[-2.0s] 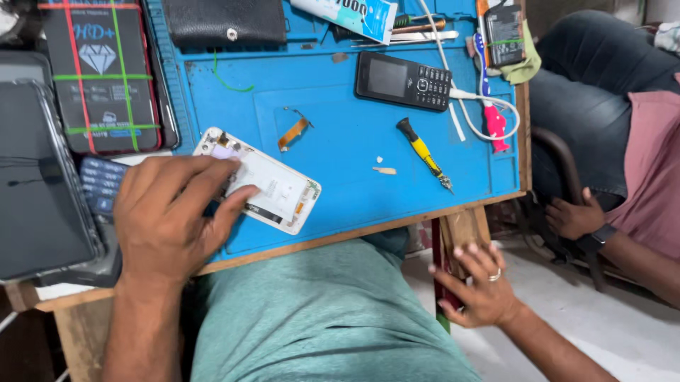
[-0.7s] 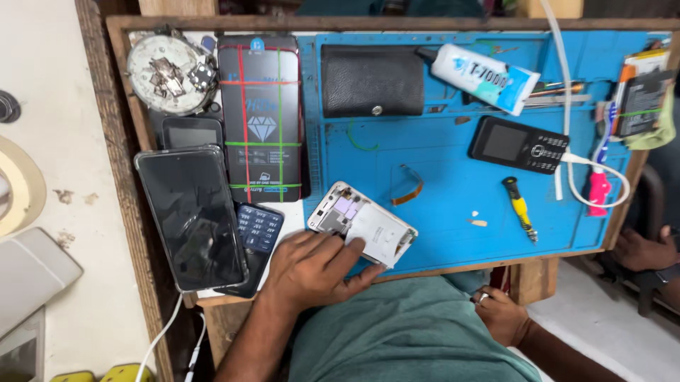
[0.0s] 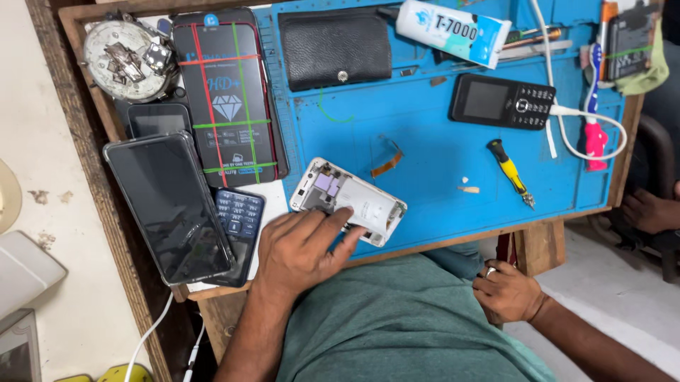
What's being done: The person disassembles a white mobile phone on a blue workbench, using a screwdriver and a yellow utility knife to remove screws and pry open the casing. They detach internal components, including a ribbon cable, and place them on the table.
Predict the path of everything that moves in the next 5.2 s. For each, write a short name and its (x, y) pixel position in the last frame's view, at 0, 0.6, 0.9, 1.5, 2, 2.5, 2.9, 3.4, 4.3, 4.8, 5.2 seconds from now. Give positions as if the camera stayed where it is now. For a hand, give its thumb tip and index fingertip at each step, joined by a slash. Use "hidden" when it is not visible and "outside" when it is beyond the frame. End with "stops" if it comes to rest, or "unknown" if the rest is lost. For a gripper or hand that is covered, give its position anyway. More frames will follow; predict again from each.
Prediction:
white opened smartphone: (348, 202) (360, 216) (363, 234) (363, 237) (363, 247) (364, 240) (367, 238) (372, 242) (369, 237) (366, 234) (381, 229)
orange ribbon cable: (388, 164) (388, 164) (388, 164) (445, 166) (450, 178) (445, 197) (442, 199) (433, 191) (445, 161) (449, 142) (458, 147)
left hand: (362, 227)/(347, 207) (360, 228)/(358, 220) (371, 231)/(364, 227) (375, 247)/(369, 231) (406, 243)/(400, 225) (422, 235)/(417, 220) (415, 233)/(416, 223) (406, 232)/(403, 227) (395, 242)/(396, 232) (371, 256)/(378, 240) (387, 221)/(394, 216)
right hand: (483, 299)/(478, 290) (498, 311)/(481, 291) (447, 220)/(449, 201) (431, 168)/(431, 159) (429, 194)/(442, 180) (431, 215)/(437, 199) (428, 218)/(435, 203) (436, 212)/(431, 197) (479, 163)/(460, 163) (483, 162)/(482, 152) (486, 171)/(486, 156)

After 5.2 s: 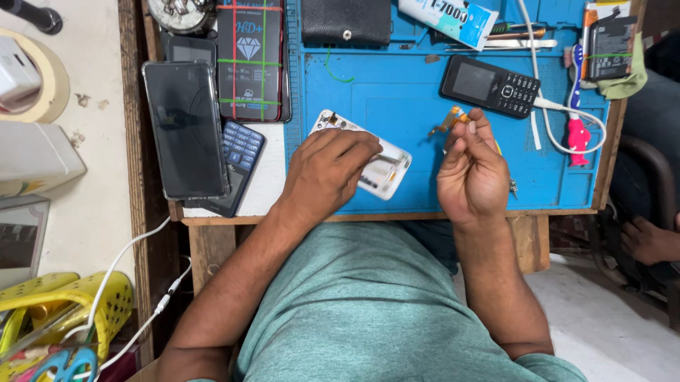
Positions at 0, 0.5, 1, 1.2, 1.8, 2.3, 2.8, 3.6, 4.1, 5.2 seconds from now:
white opened smartphone: (360, 154) (371, 143) (375, 140) (374, 133) (374, 133) (374, 133) (381, 129) (377, 124) (377, 123) (392, 123)
orange ribbon cable: (454, 117) (449, 182) (436, 198) (430, 211) (409, 190) (382, 168) (392, 137) (384, 139) (388, 144) (402, 143)
left hand: (370, 156)/(376, 149) (372, 135)/(383, 113) (350, 152)/(375, 147) (374, 183)/(400, 168) (394, 206)/(400, 193) (359, 166)/(351, 167) (369, 134)/(362, 125) (366, 140)/(352, 130) (378, 157)/(388, 147) (372, 151)/(393, 141)
right hand: (473, 127)/(474, 111) (457, 165)/(459, 170) (452, 160)/(442, 130) (424, 174)/(411, 131) (404, 203)/(393, 128) (408, 177)/(405, 164) (415, 152)/(423, 138) (410, 138)/(417, 134) (412, 139)/(418, 134) (408, 155)/(422, 140)

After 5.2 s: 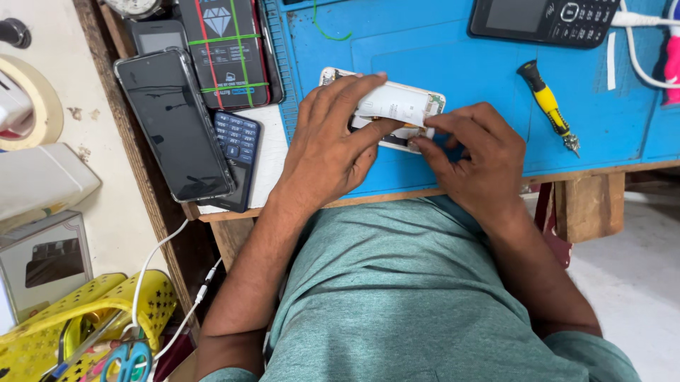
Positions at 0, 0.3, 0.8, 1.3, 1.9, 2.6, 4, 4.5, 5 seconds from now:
white opened smartphone: (382, 110) (387, 109) (394, 108) (389, 120) (385, 188) (379, 130) (353, 73) (358, 74) (352, 78)
orange ribbon cable: (406, 125) (412, 122) (415, 122) (412, 129) (411, 177) (389, 125) (357, 79) (358, 79) (350, 81)
left hand: (372, 139)/(394, 125) (372, 137)/(394, 124) (375, 137)/(398, 124) (378, 151)/(401, 128) (401, 210)/(397, 178) (359, 145)/(360, 118) (311, 66)/(305, 53) (308, 64)/(298, 42) (303, 69)/(296, 50)
right hand: (415, 138)/(429, 119) (407, 131)/(425, 114) (404, 125)/(424, 109) (417, 139)/(439, 114) (424, 181)/(427, 163) (415, 151)/(426, 120) (429, 134)/(418, 109) (432, 134)/(424, 106) (433, 134)/(418, 111)

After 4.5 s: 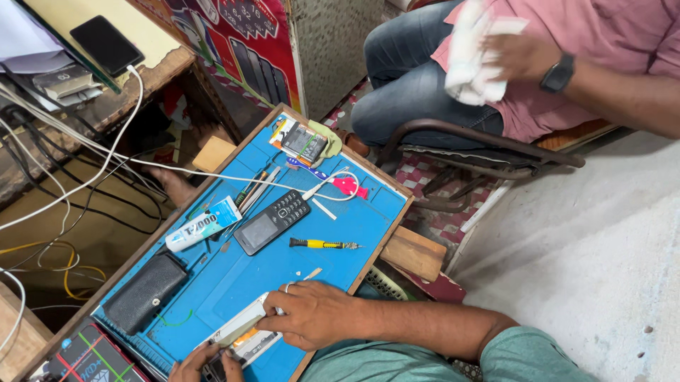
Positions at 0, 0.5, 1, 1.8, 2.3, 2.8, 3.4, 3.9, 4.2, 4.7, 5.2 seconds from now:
white opened smartphone: (236, 340) (242, 340) (251, 331) (245, 313) (245, 358) (246, 360) (248, 355) stops
orange ribbon cable: (244, 337) (248, 340) (256, 337) (261, 304) (257, 351) stops
left hand: (225, 352)/(209, 348) (232, 354)/(220, 348) (241, 344)/(234, 338) (230, 333)/(225, 321) outside/(218, 362) (233, 377)/(225, 361) (243, 377)/(240, 375) (246, 367)/(241, 370) (243, 368)/(236, 372) stops
right hand: (284, 333)/(263, 328) (285, 332)/(263, 333) (291, 335)/(265, 329) (284, 314)/(265, 310) (277, 352)/(249, 357) (278, 354)/(243, 369) (281, 347)/(249, 357) (273, 355)/(243, 353) (274, 353)/(247, 351) (276, 349)/(254, 350) (278, 348)/(257, 343)

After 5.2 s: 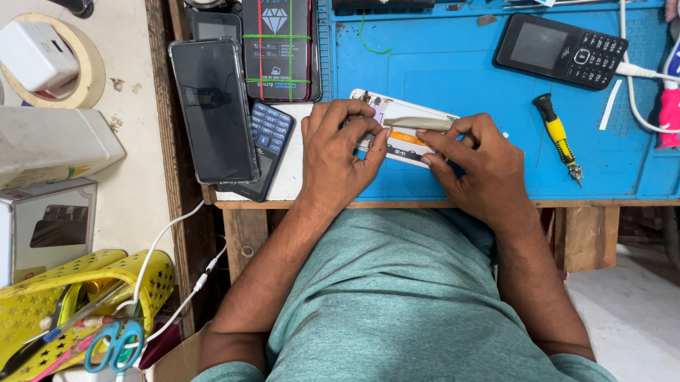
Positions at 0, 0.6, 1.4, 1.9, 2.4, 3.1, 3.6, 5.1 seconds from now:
right hand: (425, 159)/(423, 134) (440, 168)/(446, 149) (439, 159)/(445, 159) (443, 156)/(447, 158) (441, 156)/(445, 159) (438, 156)/(419, 140) stops

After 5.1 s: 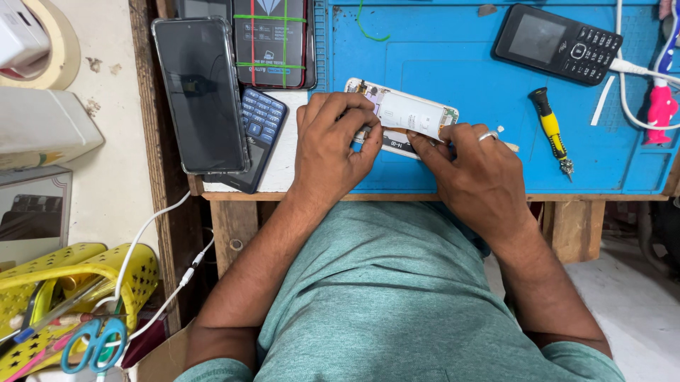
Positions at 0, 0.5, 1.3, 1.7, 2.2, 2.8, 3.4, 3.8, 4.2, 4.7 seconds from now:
orange ribbon cable: (402, 131) (403, 131) (405, 133) (442, 130) stops
left hand: (378, 128)/(373, 122) (380, 137)/(371, 109) (374, 131)/(384, 88) (377, 141)/(399, 127) (369, 136)/(396, 128) (390, 142)/(395, 126) (407, 144)/(408, 138) (409, 151)/(436, 144) (410, 150)/(433, 142) (406, 152)/(438, 146)
right hand: (432, 151)/(411, 134) (427, 156)/(415, 139) (432, 160)/(412, 136) (430, 159)/(421, 143) (431, 166)/(439, 146) (434, 173)/(437, 148) (443, 161)/(441, 151) (449, 160)/(440, 156) (451, 167)/(438, 153) (544, 156)/(569, 149)

